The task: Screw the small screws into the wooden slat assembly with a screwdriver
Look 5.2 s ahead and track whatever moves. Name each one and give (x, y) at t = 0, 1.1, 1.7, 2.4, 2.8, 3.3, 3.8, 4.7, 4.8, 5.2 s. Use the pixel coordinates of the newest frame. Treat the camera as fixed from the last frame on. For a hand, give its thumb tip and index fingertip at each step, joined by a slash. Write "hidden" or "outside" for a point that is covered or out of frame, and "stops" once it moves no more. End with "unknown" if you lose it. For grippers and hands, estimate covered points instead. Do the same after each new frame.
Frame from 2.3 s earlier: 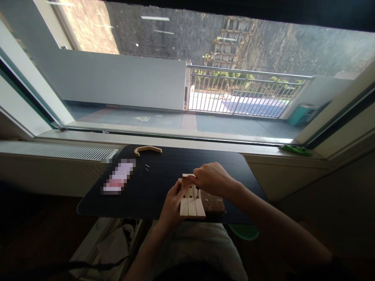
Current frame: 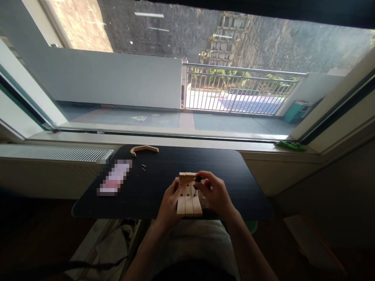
right hand: (196, 183)/(194, 177) (202, 184)/(193, 174) (198, 186)/(192, 175) (198, 185)/(197, 180) (196, 184)/(197, 180) (196, 182)/(197, 177) (199, 181)/(197, 177) (206, 182)/(199, 185) (206, 183)/(198, 184) (206, 181)/(203, 184)

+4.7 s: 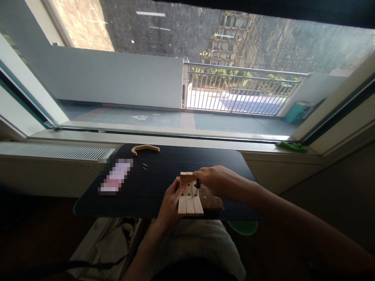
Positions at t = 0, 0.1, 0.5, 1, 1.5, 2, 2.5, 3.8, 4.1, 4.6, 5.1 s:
right hand: (207, 182)/(200, 184) (207, 183)/(199, 184) (207, 181)/(204, 184) (205, 180)/(205, 183) (200, 181)/(205, 182) (196, 181)/(204, 182) (195, 179)/(205, 183) (195, 182)/(199, 181) (200, 183)/(198, 181) (196, 183)/(199, 183) (196, 181)/(202, 180)

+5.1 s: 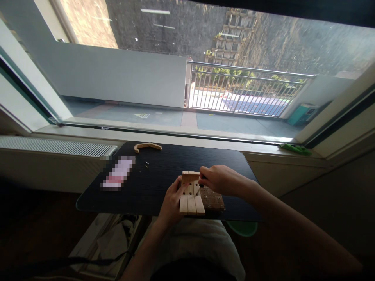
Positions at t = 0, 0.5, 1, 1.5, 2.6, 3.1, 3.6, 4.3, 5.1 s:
right hand: (199, 181)/(204, 179) (198, 180)/(206, 178) (197, 181)/(207, 180) (191, 175)/(196, 173) (196, 179)/(199, 178) (196, 179)/(200, 178) (195, 179)/(201, 177) (196, 180)/(204, 177) (202, 180)/(205, 181)

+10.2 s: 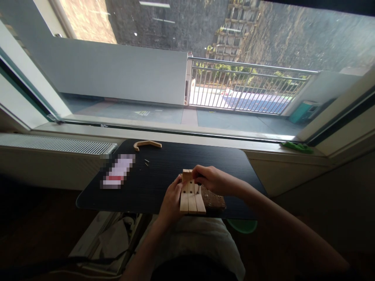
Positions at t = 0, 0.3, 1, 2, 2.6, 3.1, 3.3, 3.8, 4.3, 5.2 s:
right hand: (196, 180)/(193, 181) (196, 180)/(193, 179) (192, 180)/(198, 184) (202, 171)/(203, 177) (197, 181)/(194, 181) (199, 182)/(195, 180) (196, 182)/(193, 180) (197, 175)/(202, 178) (201, 174)/(207, 181) (200, 183)/(193, 182)

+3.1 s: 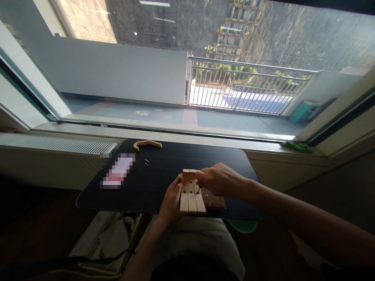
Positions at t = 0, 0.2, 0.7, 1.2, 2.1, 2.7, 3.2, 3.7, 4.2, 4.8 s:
right hand: (198, 182)/(195, 180) (195, 182)/(192, 180) (197, 175)/(202, 178) (201, 174)/(206, 181) (200, 183)/(193, 182) (198, 183)/(190, 185) (195, 184)/(193, 188) (191, 182)/(196, 183) (189, 180)/(194, 180) (199, 180)/(194, 185)

